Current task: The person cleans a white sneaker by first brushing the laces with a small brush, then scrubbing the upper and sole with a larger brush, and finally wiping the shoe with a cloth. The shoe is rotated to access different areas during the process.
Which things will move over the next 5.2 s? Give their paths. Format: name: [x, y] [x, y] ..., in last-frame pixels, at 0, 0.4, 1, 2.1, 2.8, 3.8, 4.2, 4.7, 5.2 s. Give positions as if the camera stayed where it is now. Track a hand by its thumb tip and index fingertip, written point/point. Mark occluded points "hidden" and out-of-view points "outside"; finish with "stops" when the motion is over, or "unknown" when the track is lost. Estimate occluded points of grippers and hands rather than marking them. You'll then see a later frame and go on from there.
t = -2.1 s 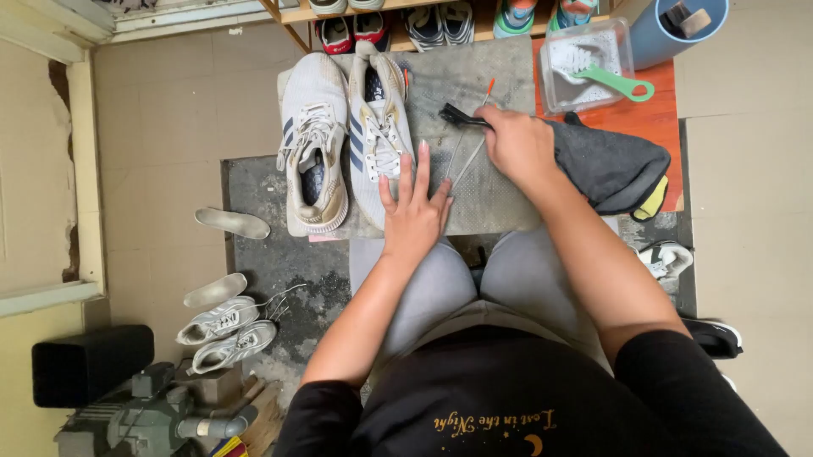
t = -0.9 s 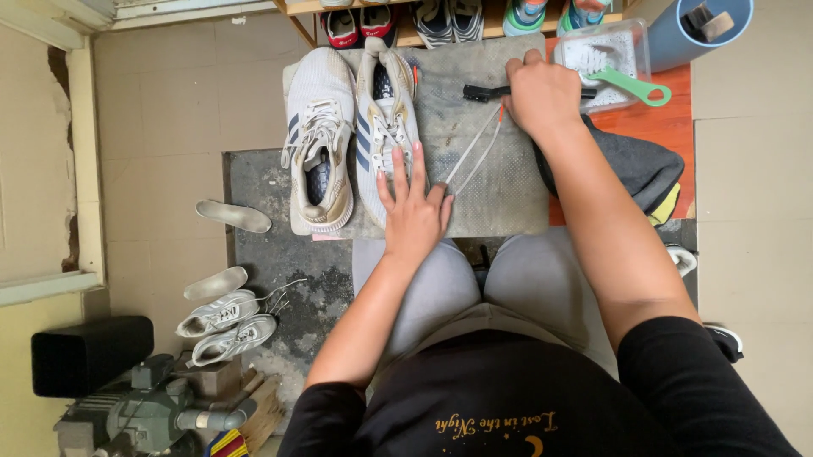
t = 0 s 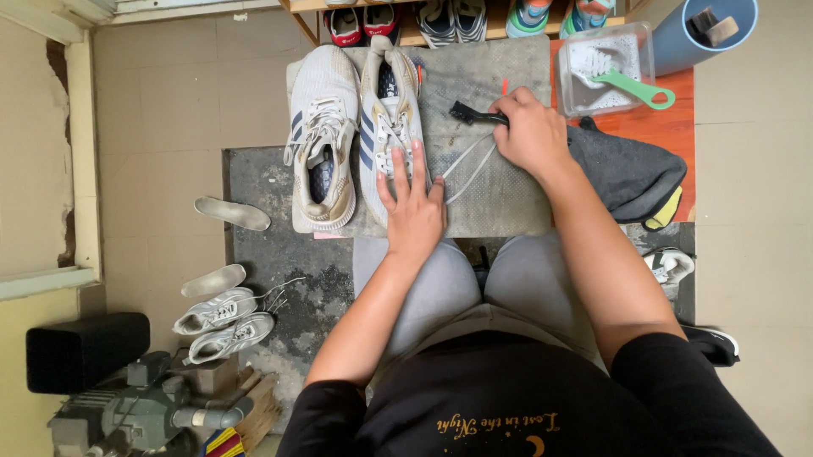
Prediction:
small black brush: [511, 121] [518, 116] [523, 116] [547, 151] [566, 135] [565, 135] [534, 159] [561, 175] [540, 160]
left hand: [439, 189]/[440, 181] [441, 202]/[433, 204] [444, 208]/[448, 184] [448, 196]/[442, 191] [445, 194]/[441, 193] [444, 193]/[442, 190] [445, 196]/[440, 195] [444, 210]/[433, 212] [456, 212]/[434, 218]
right hand: [501, 124]/[498, 115] [501, 117]/[509, 105] [498, 114]/[513, 97] [514, 147]/[529, 149] [531, 129]/[549, 134] [529, 125]/[545, 130] [500, 150]/[515, 156] [531, 164]/[546, 166] [509, 145]/[520, 148]

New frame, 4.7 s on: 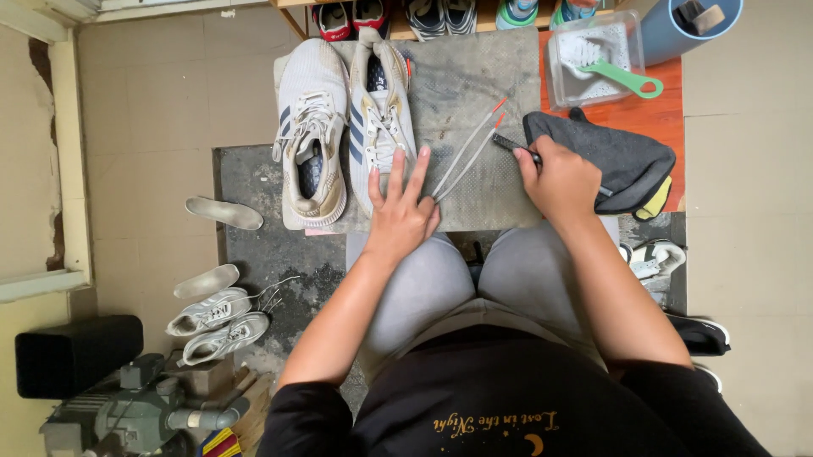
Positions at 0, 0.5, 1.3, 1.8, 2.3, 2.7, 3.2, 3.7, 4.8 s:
small black brush: [551, 165] [530, 151] [510, 163] [538, 121] [501, 140] [491, 121] [519, 78] [482, 111] [489, 115]
white shoelace with orange tips: [465, 157] [459, 163] [464, 159] [461, 160] [461, 156] [450, 180] [463, 160] [453, 175] [450, 181]
right hand: [521, 155]/[536, 157] [499, 136]/[509, 139] [465, 176]/[485, 174] [493, 133]/[510, 131] [460, 167]/[477, 162] [455, 159]/[474, 142] [482, 110]/[495, 88] [450, 156]/[467, 145] [456, 160]/[473, 140]

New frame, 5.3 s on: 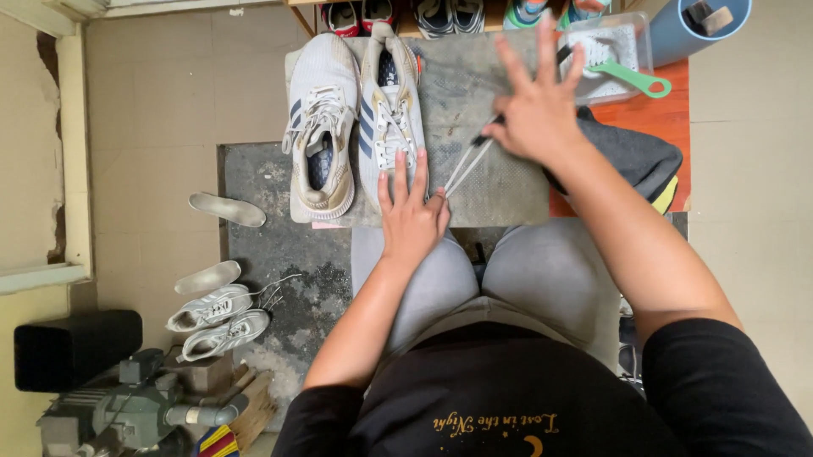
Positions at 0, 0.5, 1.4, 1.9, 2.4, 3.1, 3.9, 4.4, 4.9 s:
small black brush: [522, 94] [568, 82] [515, 104] [517, 100] [521, 97] [527, 116] [534, 125] [498, 148] [539, 109]
left hand: [446, 196]/[438, 203] [448, 201]/[440, 199] [449, 206]/[449, 189] [450, 206]/[457, 186] [437, 197]/[438, 194] [443, 206]/[447, 194] [445, 205]/[447, 195] [445, 205]/[447, 195] [447, 202]/[444, 202]
right hand: [485, 134]/[503, 118] [519, 98]/[546, 95] [499, 121]/[510, 115] [501, 106]/[514, 109] [505, 102]/[518, 107] [497, 110]/[522, 115] [485, 133]/[497, 131] [451, 181]/[474, 172] [473, 137]/[499, 125]

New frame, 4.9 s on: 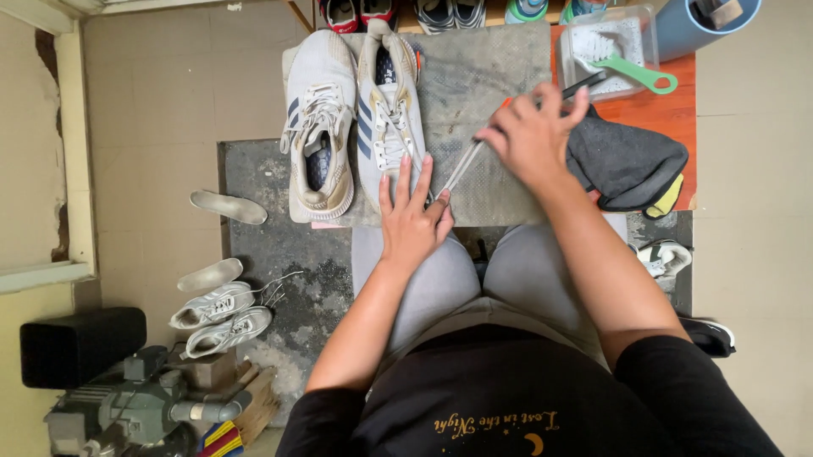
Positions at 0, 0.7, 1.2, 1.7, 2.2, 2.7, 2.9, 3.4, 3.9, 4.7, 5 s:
small black brush: [541, 105] [524, 119] [541, 102] [485, 145] [551, 89] [542, 103] [536, 124] [561, 130] [528, 140] [507, 134] [532, 115]
white shoelace with orange tips: [465, 161] [459, 169] [465, 161] [443, 195] [469, 156] [467, 157] [467, 158] [472, 150] [466, 158] [450, 184] [463, 164]
right hand: [474, 134]/[501, 122] [462, 150]/[483, 135] [476, 129]/[497, 124] [440, 187]/[458, 173] [481, 119]/[508, 101] [476, 123]/[498, 117] [479, 136]/[496, 134] [518, 115]/[514, 110] [475, 146]/[487, 146] [459, 165]/[470, 159] [479, 142]/[491, 128]

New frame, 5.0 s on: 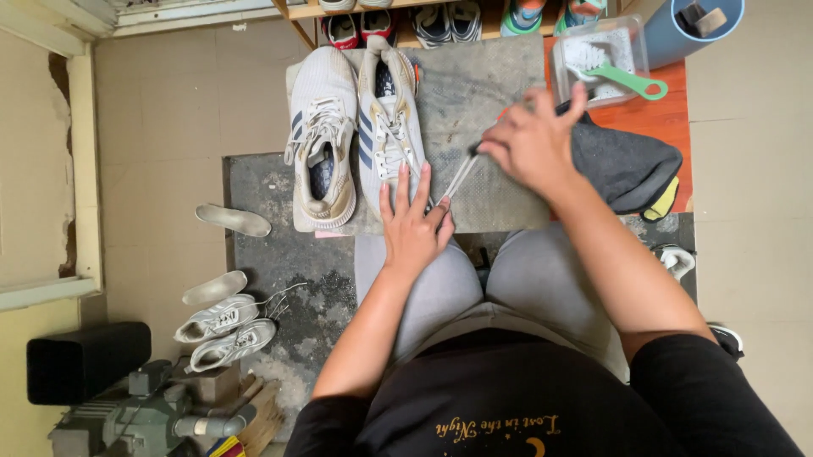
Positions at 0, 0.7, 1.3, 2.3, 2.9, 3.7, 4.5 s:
small black brush: [528, 122] [558, 120] [514, 164] [544, 147] [560, 166] [542, 179] [542, 179]
white shoelace with orange tips: [462, 170] [469, 160] [474, 154] [470, 160] [469, 160] [466, 170] [465, 157]
left hand: [449, 211]/[447, 206] [447, 211]/[447, 201] [446, 210]/[447, 202] [447, 211]/[447, 202] [443, 213]/[441, 185] [431, 203]/[442, 173] [440, 142]/[451, 122]
right hand: [477, 149]/[489, 136] [503, 124]/[516, 120] [469, 175]/[486, 172] [497, 136]/[519, 143] [527, 144]/[539, 143] [461, 209]/[464, 209] [419, 179]/[405, 167]

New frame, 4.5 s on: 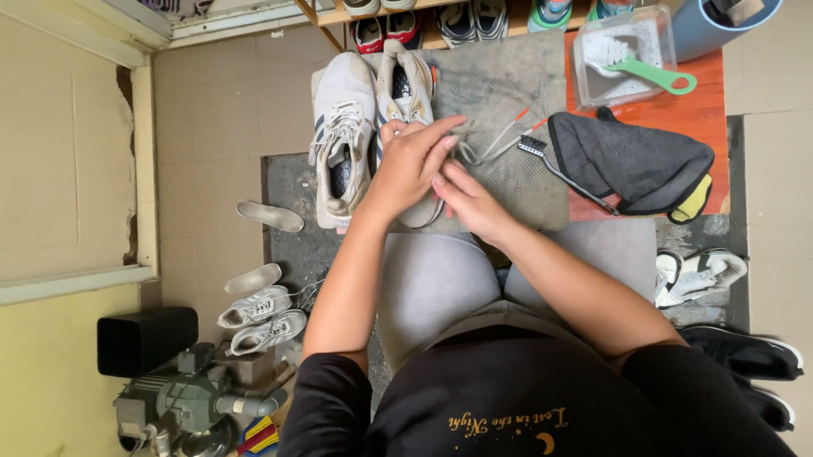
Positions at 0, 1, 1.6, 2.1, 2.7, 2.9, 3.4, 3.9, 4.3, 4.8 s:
white shoelace with orange tips: [478, 155] [467, 136] [480, 108] [479, 140] [471, 125] [494, 117] [533, 108] [534, 114] [508, 114] [507, 145]
left hand: [451, 141]/[463, 121] [445, 158]/[439, 154] [444, 152]/[431, 165] [447, 154]/[441, 164] [438, 159]/[432, 169] [432, 162]/[429, 172] [425, 164]/[420, 175] [412, 157]/[410, 168] [394, 134]/[409, 133] [491, 174]/[486, 111]
right hand: [433, 177]/[421, 165] [449, 185]/[443, 119] [537, 70]/[519, 67] [449, 154]/[439, 155] [488, 92]/[457, 99] [531, 72]/[501, 88] [623, 43]/[586, 55] [644, 58]/[605, 69] [589, 89]/[592, 83] [527, 143]/[520, 134]

